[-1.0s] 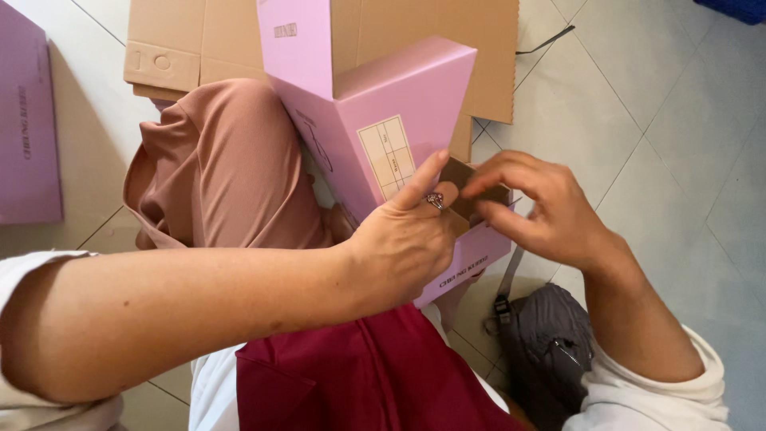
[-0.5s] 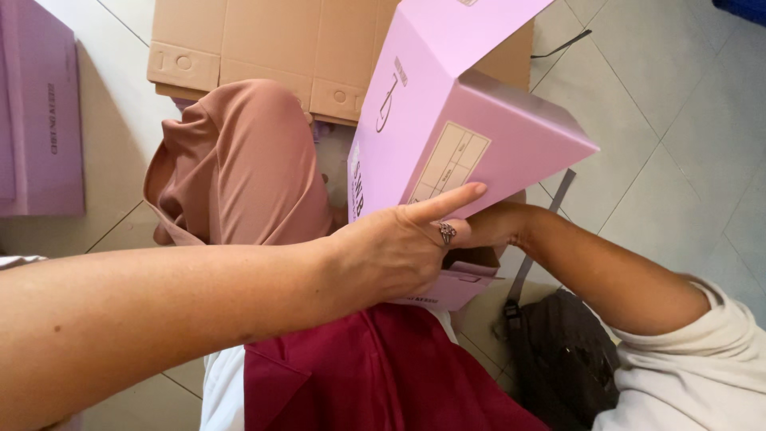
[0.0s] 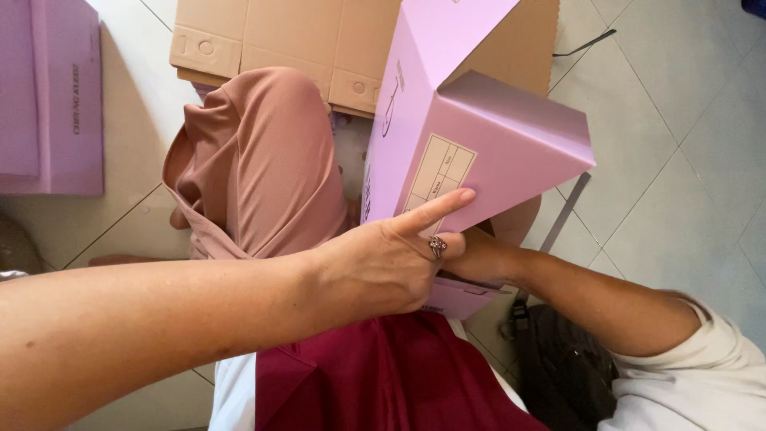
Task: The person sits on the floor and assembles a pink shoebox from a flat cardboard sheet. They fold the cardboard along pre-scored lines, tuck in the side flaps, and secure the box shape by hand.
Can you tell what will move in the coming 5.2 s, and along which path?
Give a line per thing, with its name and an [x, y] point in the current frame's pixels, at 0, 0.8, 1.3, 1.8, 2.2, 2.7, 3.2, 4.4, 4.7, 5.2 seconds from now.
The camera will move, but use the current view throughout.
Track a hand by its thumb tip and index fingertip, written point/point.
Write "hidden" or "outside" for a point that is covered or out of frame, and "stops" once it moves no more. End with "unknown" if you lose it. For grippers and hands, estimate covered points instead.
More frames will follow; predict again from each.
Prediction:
pink cardboard shoebox: [461, 162] [389, 132] [398, 129] [385, 112] [354, 85] [353, 81] [379, 78] [396, 33] [382, 23] [397, 4]
left hand: [407, 289]/[388, 279] [373, 233]/[359, 227] [347, 218]/[344, 208] [349, 201]/[349, 192] [339, 178]/[341, 167] [338, 173]/[341, 163] [340, 137]/[351, 129] [306, 20]/outside outside outside
right hand: [429, 264]/[418, 258] [376, 203]/[367, 207] [374, 206]/[374, 211] [370, 184]/[368, 183] [363, 181]/[363, 168] [358, 170]/[359, 168] [408, 105]/[408, 87] [435, 105]/[438, 72] [448, 69]/[439, 63] [490, 23]/outside

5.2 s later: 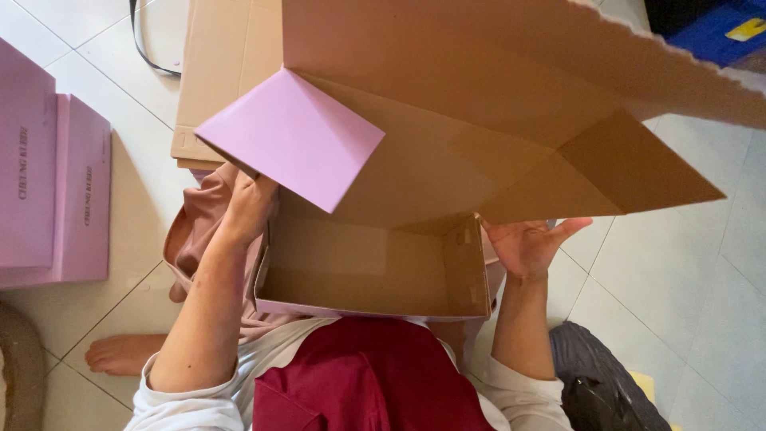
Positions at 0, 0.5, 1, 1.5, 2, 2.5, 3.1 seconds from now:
pink cardboard shoebox: [401, 186] [392, 178] [383, 150] [396, 55] [397, 17] outside outside
left hand: [277, 159]/[284, 157] [222, 181]/[268, 123] [229, 137]/[266, 108] [234, 39]/outside outside outside outside
right hand: [583, 214]/[527, 166] [487, 209]/[492, 181] [504, 178]/[526, 149] [530, 138]/[505, 88] [513, 72]/[502, 43] [500, 26]/[491, 10] outside

